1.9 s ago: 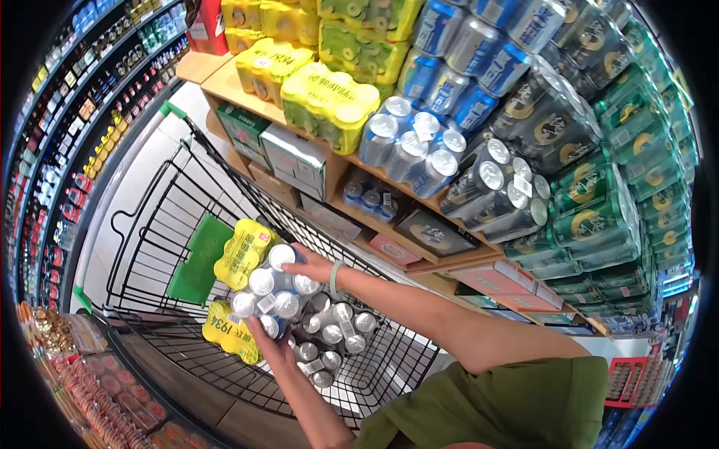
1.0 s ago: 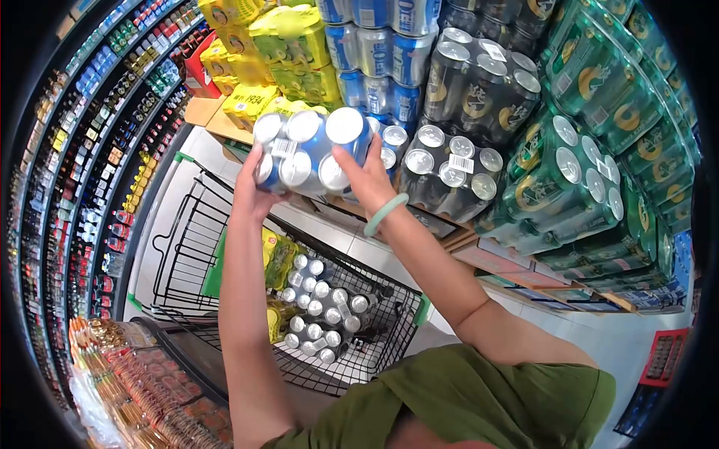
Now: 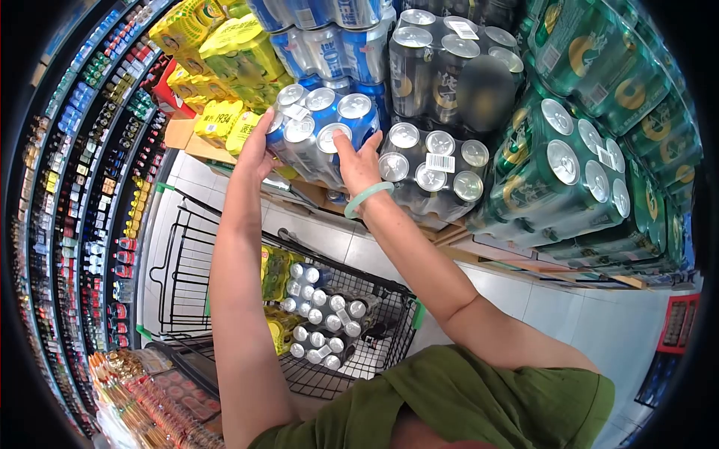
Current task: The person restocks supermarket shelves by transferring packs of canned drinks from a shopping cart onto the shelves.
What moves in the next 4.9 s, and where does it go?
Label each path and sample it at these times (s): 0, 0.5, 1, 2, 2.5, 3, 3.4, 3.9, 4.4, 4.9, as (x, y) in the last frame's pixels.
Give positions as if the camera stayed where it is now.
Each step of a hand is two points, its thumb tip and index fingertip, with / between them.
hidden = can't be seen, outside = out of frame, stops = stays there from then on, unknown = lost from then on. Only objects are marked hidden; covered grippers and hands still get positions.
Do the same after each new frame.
black six-pack of cans with yellow tape: (340, 315) (340, 315) (340, 315) (340, 315) (340, 315) (340, 315) (340, 308) (338, 305) (346, 302) (347, 304)
left hand: (270, 107)/(283, 114) (271, 111)/(279, 119) (270, 112)/(281, 121) (204, 216)/(231, 201) (286, 335)/(295, 332) (344, 328)/(360, 332) (341, 323)/(353, 327) (352, 326)/(359, 326) (307, 294)/(318, 293) (313, 300)/(325, 297)
right hand: (337, 132)/(379, 138) (342, 129)/(378, 135) (321, 143)/(379, 132) (350, 161)/(365, 128) (317, 301)/(316, 300) (327, 294)/(333, 282) (317, 302)/(313, 285) (322, 284)/(326, 277) (373, 282)/(376, 283) (373, 276)/(367, 282)

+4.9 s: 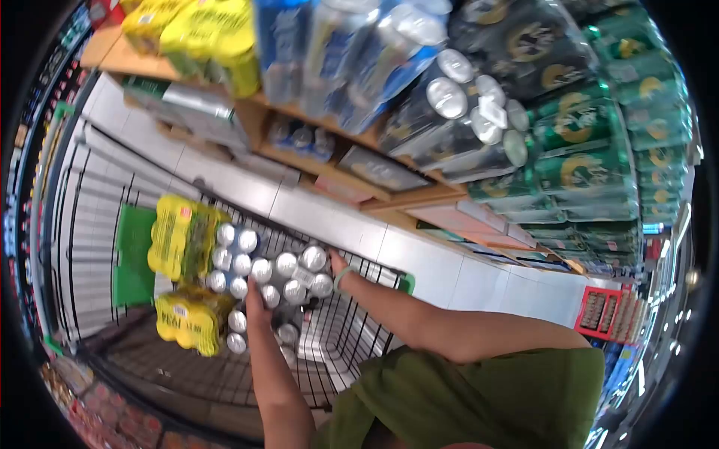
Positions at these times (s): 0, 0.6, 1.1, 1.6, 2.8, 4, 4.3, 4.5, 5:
black six-pack of cans with yellow tape: (291, 280) (298, 275) (299, 280) (306, 300) (460, 322) (564, 148) (569, 134) (566, 126) (586, 111)
left hand: (250, 277)/(262, 271) (248, 257)/(273, 259) (253, 262)/(277, 266) (244, 295)/(266, 290) (280, 381)/(357, 289) (547, 6)/(545, 54) (569, 8)/(556, 48) (565, 1)/(550, 42) (594, 18)/(539, 36)
right hand: (327, 244)/(316, 250) (332, 250)/(320, 254) (337, 252)/(318, 260) (345, 265)/(321, 272) (568, 239)/(511, 246) (607, 164)/(589, 141) (604, 164)/(583, 139) (602, 167)/(577, 140) (628, 176)/(582, 142)

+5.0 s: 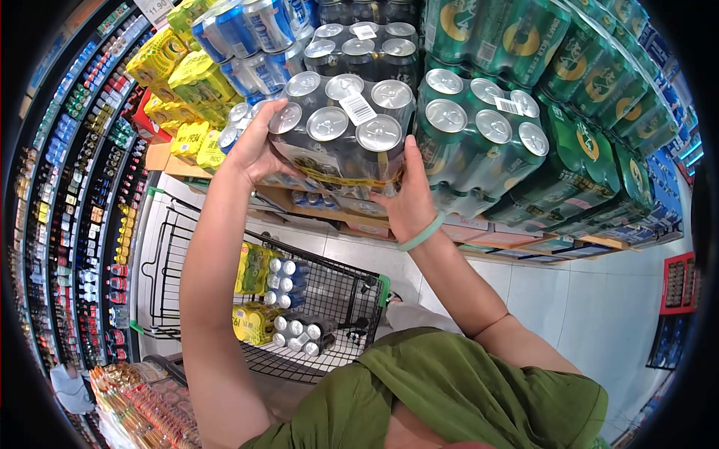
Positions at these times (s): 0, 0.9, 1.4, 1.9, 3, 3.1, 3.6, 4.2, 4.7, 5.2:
left hand: (281, 95)/(307, 107) (282, 93)/(304, 107) (289, 89)/(302, 102) (289, 86)/(302, 97) (284, 118)/(296, 123) (281, 117)/(291, 127) (291, 86)/(295, 95) (299, 77)/(313, 83) (300, 82)/(313, 85) (297, 84)/(310, 85)
right hand: (415, 139)/(388, 138) (380, 208)/(397, 197) (379, 187)/(389, 195) (381, 173)/(392, 183) (379, 172)/(390, 183) (380, 171)/(392, 182) (383, 183)/(394, 186) (409, 168)/(393, 174) (408, 158)/(391, 164) (409, 159)/(390, 165)

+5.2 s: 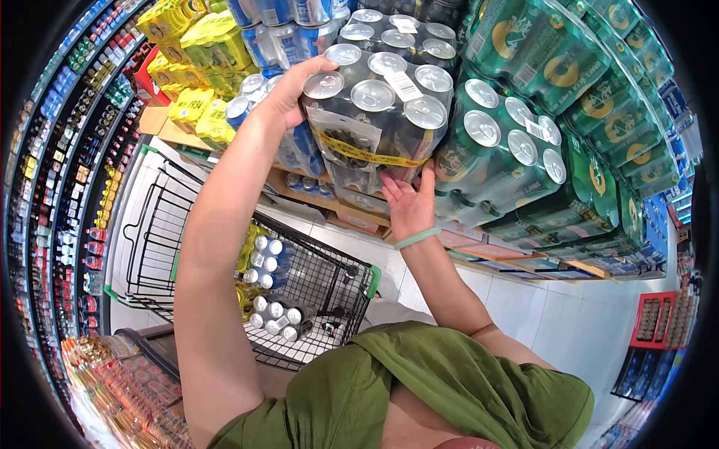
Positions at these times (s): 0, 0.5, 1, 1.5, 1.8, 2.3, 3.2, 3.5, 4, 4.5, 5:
black six-pack of cans with yellow tape: (376, 108) (375, 110) (374, 109) (372, 109) (374, 113) (373, 121) (377, 234) (380, 266) (388, 309) (364, 342) (345, 363)
left hand: (333, 64)/(344, 68) (322, 58)/(339, 66) (320, 68)/(337, 61) (310, 68)/(332, 63) (313, 67)/(335, 58) (305, 84)/(323, 62) (320, 294)/(279, 225) (358, 373)/(278, 286) (357, 388)/(310, 348) (306, 427)/(310, 384) (290, 406)/(244, 328)
right hand: (432, 163)/(407, 164) (430, 161)/(401, 163) (427, 164)/(406, 160) (428, 161)/(406, 150) (429, 165)/(401, 153) (436, 170)/(397, 160) (436, 224)/(414, 216) (436, 231)/(405, 226) (428, 237)/(397, 229) (393, 250)/(367, 240) (357, 284)/(338, 260)

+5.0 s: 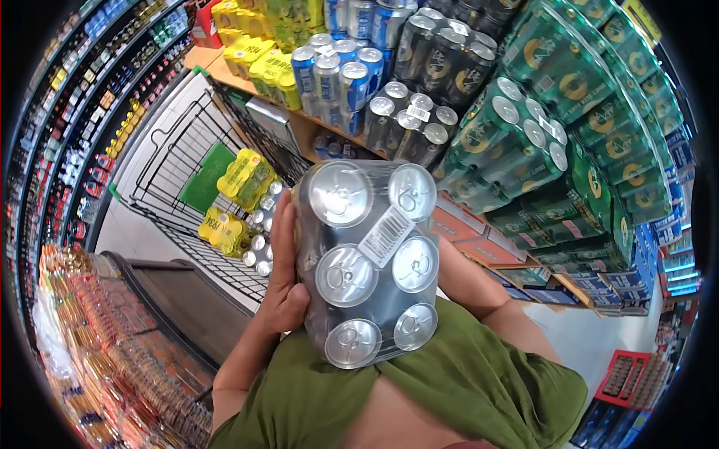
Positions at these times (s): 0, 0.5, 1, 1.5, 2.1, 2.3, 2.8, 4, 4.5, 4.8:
black six-pack of cans with yellow tape: (368, 260) (349, 258) (339, 247) (334, 231) (360, 182) (358, 166) (358, 176) (416, 92) (423, 90) (426, 83)
left hand: (315, 275)/(288, 196) (281, 190)/(322, 190) (276, 202)/(306, 195) (271, 224)/(299, 212) (269, 197)/(303, 171) (261, 189)/(299, 159) (295, 193)/(318, 170) (344, 108)/(366, 92) (349, 103)/(378, 89) (352, 103)/(383, 86)
right hand: (395, 190)/(375, 181) (379, 189)/(365, 171) (390, 220)/(370, 195) (395, 234)/(391, 186) (458, 109)/(417, 126) (466, 87)/(421, 101) (443, 123)/(414, 137) (438, 44)/(449, 67) (443, 45)/(454, 63) (446, 42)/(456, 61)

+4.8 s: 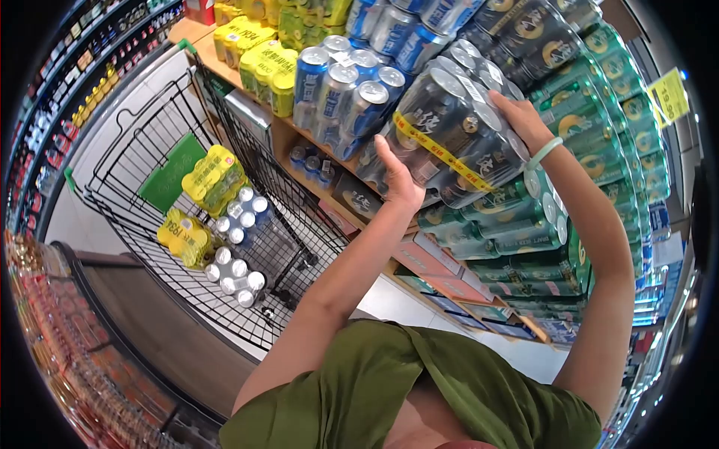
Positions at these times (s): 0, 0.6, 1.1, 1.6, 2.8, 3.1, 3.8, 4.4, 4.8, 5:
black six-pack of cans with yellow tape: (457, 131) (454, 132) (454, 133) (458, 134) (456, 134) (454, 135) (446, 135) (441, 135) (437, 130) (429, 121)
right hand: (491, 93)/(489, 112) (490, 93)/(493, 117) (487, 100)/(491, 104) (489, 87)/(516, 96) (465, 166)/(487, 103) (459, 176)/(480, 117) (456, 166)/(472, 115) (451, 164)/(469, 113) (444, 164)/(468, 111) (445, 155)/(474, 108)

